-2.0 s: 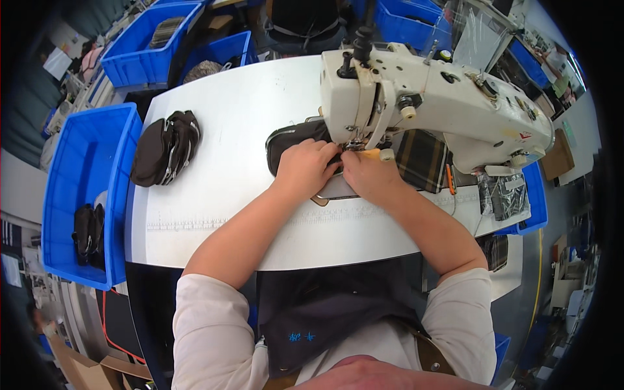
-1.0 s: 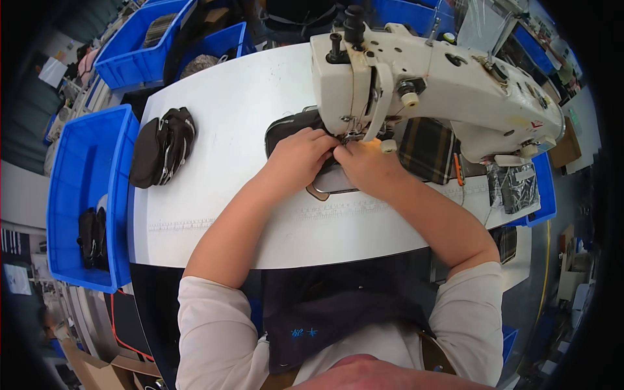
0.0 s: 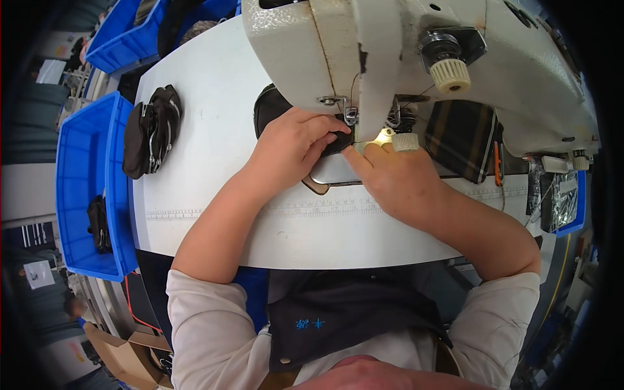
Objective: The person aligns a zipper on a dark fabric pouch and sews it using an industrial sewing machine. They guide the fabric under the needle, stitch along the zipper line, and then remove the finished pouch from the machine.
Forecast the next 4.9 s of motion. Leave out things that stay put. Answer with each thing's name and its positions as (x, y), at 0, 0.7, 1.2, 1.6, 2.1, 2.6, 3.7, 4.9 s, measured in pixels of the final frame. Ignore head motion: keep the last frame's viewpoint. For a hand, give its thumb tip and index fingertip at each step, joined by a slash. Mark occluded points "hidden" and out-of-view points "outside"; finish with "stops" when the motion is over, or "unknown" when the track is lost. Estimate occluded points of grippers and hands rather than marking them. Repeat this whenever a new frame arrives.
dark fabric zipper pouch: (293, 119) (293, 118) (291, 115) (291, 115) (292, 115) (291, 114) (290, 130) (293, 136)
left hand: (330, 142)/(342, 132) (330, 143)/(344, 132) (333, 132)/(341, 122) (336, 132)/(344, 123) (337, 130)/(339, 124) (339, 130)/(337, 124) (330, 158)/(341, 137) (328, 139)/(341, 130)
right hand: (373, 174)/(364, 162) (373, 172)/(362, 158) (373, 163)/(352, 139) (369, 165)/(345, 141) (370, 170)/(347, 145) (369, 166)/(348, 144) (365, 170)/(356, 157) (366, 173)/(354, 152)

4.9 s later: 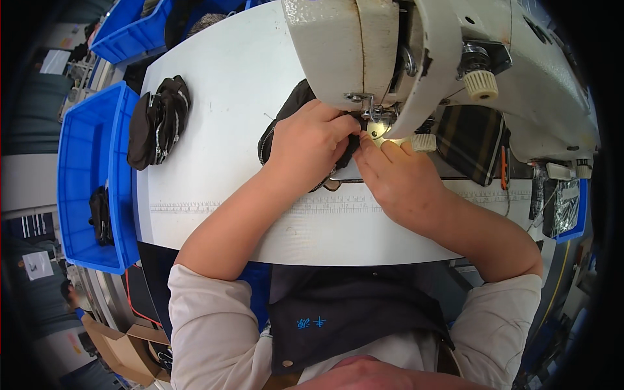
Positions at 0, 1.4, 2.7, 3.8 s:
dark fabric zipper pouch: (304, 132) (307, 133) (321, 136) (323, 135)
left hand: (340, 136)/(353, 128) (348, 148)/(357, 126) (337, 161)/(353, 142) (344, 164)/(363, 136)
right hand: (376, 172)/(365, 150) (380, 166)/(372, 147) (363, 196)/(352, 174) (373, 184)/(365, 168)

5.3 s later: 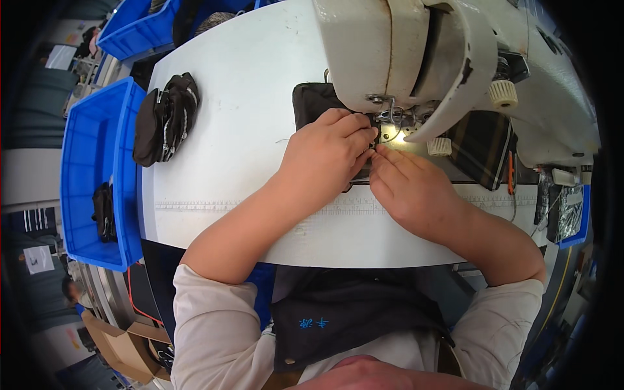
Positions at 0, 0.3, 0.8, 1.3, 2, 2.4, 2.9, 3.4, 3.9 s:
left hand: (361, 151)/(371, 133) (339, 140)/(352, 133) (343, 169)/(346, 160) (341, 153)/(367, 133) (358, 156)/(366, 143) (356, 167)/(370, 153) (359, 168)/(374, 150) (357, 153)/(373, 137) (355, 164)/(371, 143)
right hand: (385, 188)/(382, 174) (386, 187)/(380, 169) (382, 187)/(381, 176) (379, 185)/(377, 171) (385, 194)/(380, 174) (385, 201)/(382, 180) (386, 199)/(379, 175) (383, 187)/(375, 165) (382, 191)/(372, 169)

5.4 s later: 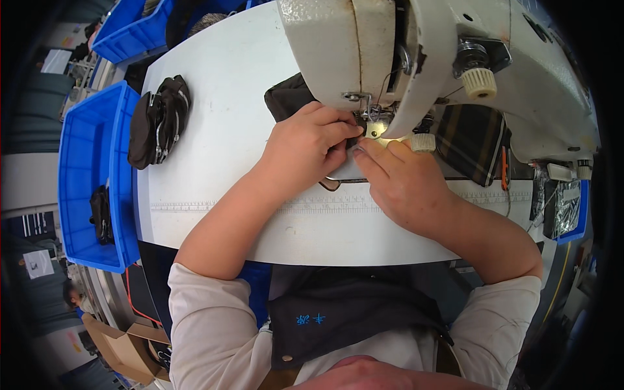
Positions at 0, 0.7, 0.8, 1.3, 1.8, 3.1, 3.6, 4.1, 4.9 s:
left hand: (339, 148)/(354, 133) (348, 150)/(358, 129) (351, 149)/(358, 128) (336, 132)/(348, 119) (322, 146)/(341, 142) (340, 146)/(357, 133) (340, 152)/(358, 135) (343, 148)/(358, 129) (342, 154)/(350, 142)
right hand: (380, 181)/(365, 156) (376, 177)/(370, 157) (379, 175)/(368, 155) (372, 181)/(354, 156) (366, 190)/(345, 169) (359, 191)/(344, 171) (361, 187)/(345, 168) (364, 185)/(350, 166) (363, 190)/(348, 170)

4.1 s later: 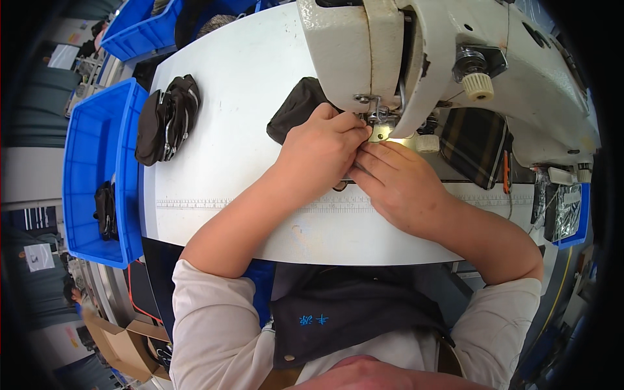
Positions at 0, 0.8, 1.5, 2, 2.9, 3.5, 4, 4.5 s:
dark fabric zipper pouch: (314, 121) (313, 121) (314, 131) (321, 134) (321, 134) (323, 136) stops
left hand: (350, 150)/(365, 132) (349, 155)/(357, 144) (358, 154)/(367, 134) (334, 154)/(354, 137) (330, 170)/(360, 143) (342, 151)/(352, 137) (348, 172)/(359, 162) (354, 171)/(364, 162)
right hand: (369, 186)/(356, 167) (368, 191)/(355, 171) (378, 190)/(363, 172) (379, 198)/(356, 179) (372, 201)/(362, 186) (370, 201)/(360, 185) (370, 207)/(363, 188) (376, 207)/(367, 186)

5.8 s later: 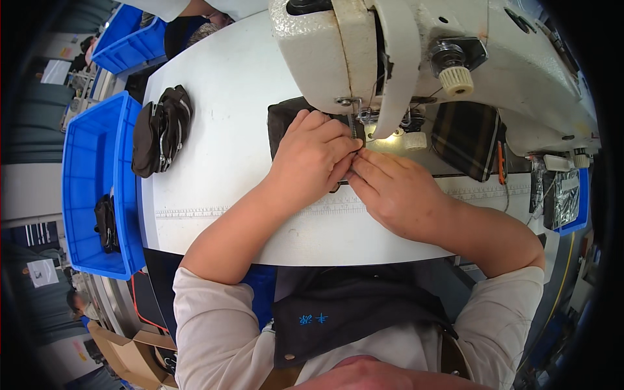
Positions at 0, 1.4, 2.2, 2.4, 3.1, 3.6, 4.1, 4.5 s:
right hand: (367, 192)/(358, 172) (372, 186)/(364, 171) (370, 180)/(363, 166) (370, 181)/(363, 167) (375, 176)/(368, 162) stops

